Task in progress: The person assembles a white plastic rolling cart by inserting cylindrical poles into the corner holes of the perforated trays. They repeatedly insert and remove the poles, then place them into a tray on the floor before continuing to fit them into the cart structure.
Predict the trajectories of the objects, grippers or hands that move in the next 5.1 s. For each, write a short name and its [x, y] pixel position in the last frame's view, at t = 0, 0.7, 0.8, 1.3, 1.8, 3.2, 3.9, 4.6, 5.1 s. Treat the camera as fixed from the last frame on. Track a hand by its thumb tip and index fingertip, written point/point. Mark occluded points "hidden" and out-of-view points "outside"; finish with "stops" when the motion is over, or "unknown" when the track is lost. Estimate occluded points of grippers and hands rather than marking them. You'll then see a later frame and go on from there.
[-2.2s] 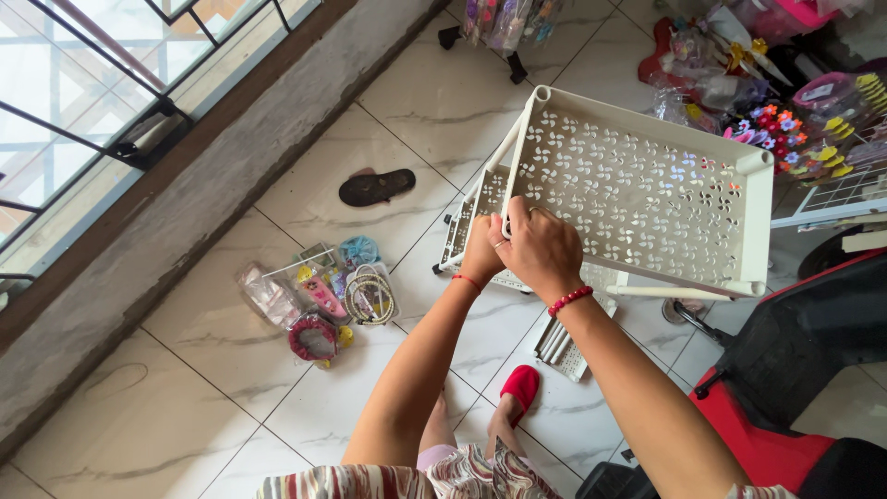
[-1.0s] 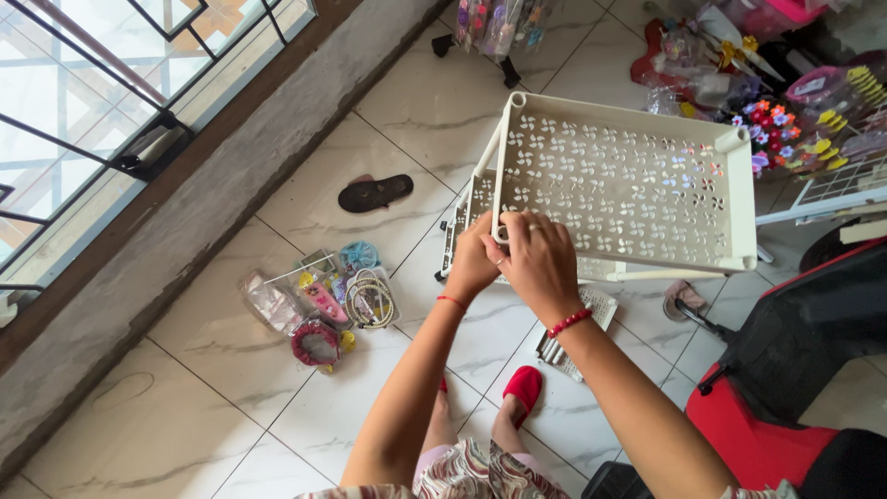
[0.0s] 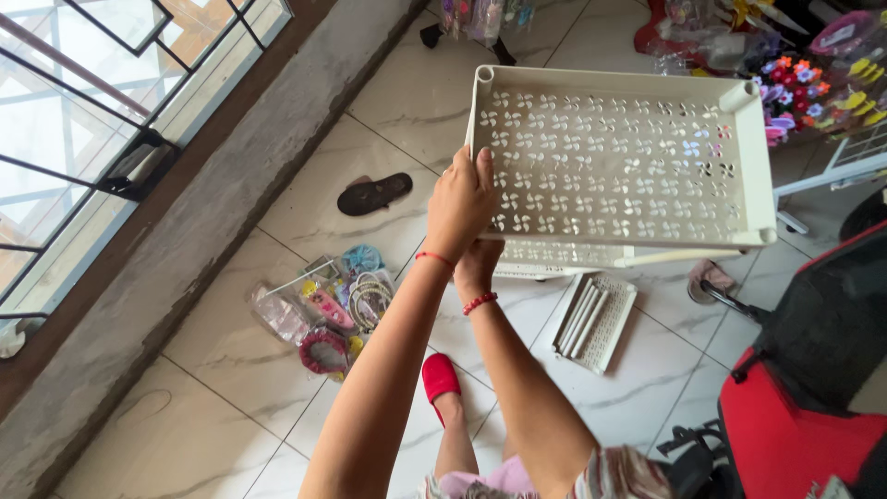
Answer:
white plastic rolling cart with perforated trays: [613, 166] [616, 174] [617, 175] [613, 181] [615, 180] [610, 188] [610, 188] [590, 176] [585, 182]
left hand: [486, 154]/[478, 159] [481, 151]/[484, 177] [480, 150]/[483, 179] [476, 153]/[478, 186] [479, 152]/[478, 184] [480, 130]/[484, 160] [474, 134]/[480, 161] [450, 196]/[465, 219] [448, 206]/[461, 217]
right hand: [461, 220]/[462, 240] [453, 229]/[460, 233] [454, 230]/[461, 234] [451, 235]/[458, 222] [454, 239]/[455, 243] [451, 240]/[451, 239] [453, 240]/[455, 246] [530, 230]/[498, 220] [534, 222]/[496, 229]

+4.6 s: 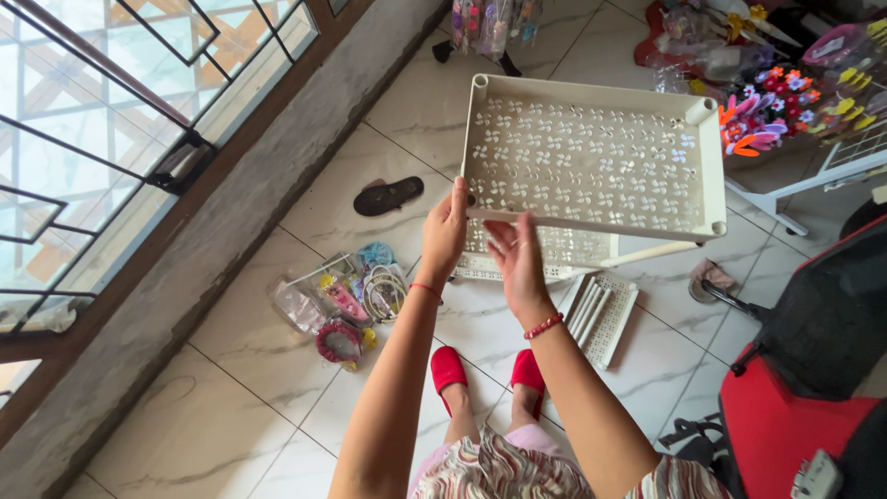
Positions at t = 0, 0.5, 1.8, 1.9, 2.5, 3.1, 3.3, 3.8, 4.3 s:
white plastic rolling cart with perforated trays: [585, 165] [581, 171] [547, 159] [545, 158] [556, 156] [562, 154] [565, 157] [567, 157] [568, 150]
left hand: [459, 183]/[471, 206] [457, 191]/[468, 205] [477, 237]/[491, 244] [488, 238]/[501, 255] [524, 243]/[537, 251] [539, 243]/[556, 243] [546, 243]/[563, 244] [555, 234]/[567, 236] [569, 230]/[578, 237]
right hand: [530, 215]/[501, 208] [534, 208]/[500, 215] [543, 201]/[530, 224] [549, 199]/[537, 223] [578, 195]/[566, 225] [596, 201]/[574, 213] [583, 230]/[567, 246] [584, 228]/[572, 243] [593, 221]/[587, 242]

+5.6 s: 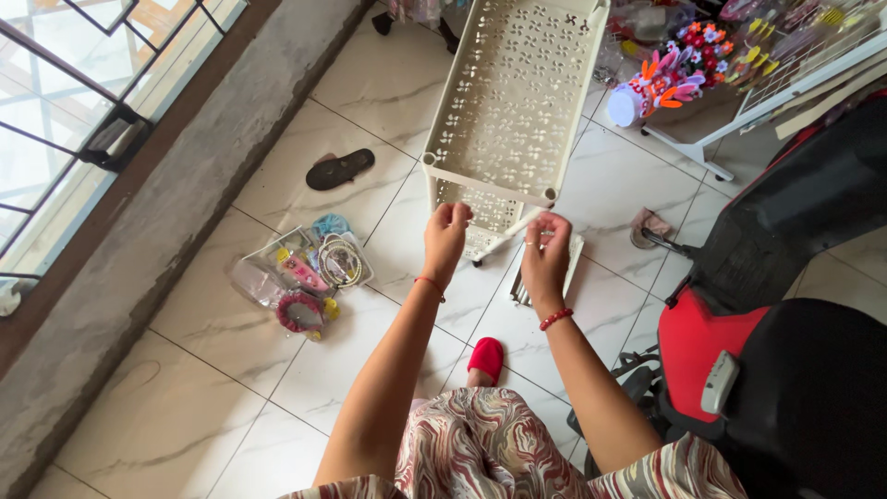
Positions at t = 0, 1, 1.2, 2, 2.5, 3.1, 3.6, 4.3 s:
white plastic rolling cart with perforated trays: [513, 105] [567, 114] [573, 120] [568, 140] [568, 152] [567, 166] stops
left hand: [463, 205]/[468, 212] [437, 202]/[447, 204] [434, 197]/[445, 200] [499, 143]/[497, 171] [502, 141]/[502, 161] [503, 155]/[497, 164] [499, 148]/[495, 174] [497, 144]/[503, 163]
right hand: [530, 224]/[541, 216] [485, 207]/[495, 193] [476, 203]/[484, 201] [463, 207]/[462, 206] [468, 205]/[476, 202] [470, 218]/[470, 220] [466, 217]/[467, 223] [464, 213]/[467, 219]

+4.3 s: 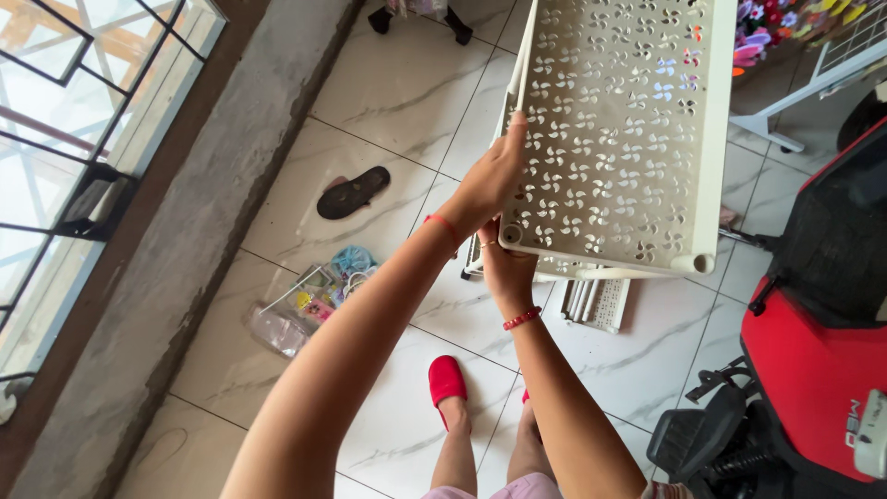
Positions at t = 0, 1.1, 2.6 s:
white plastic rolling cart with perforated trays: [614, 133] [624, 131] [614, 108]
left hand: [519, 116]/[527, 141] [542, 108]/[529, 87] [492, 183]/[518, 207]
right hand: [481, 215]/[486, 223] [499, 215]/[495, 215] [515, 226]/[506, 202]

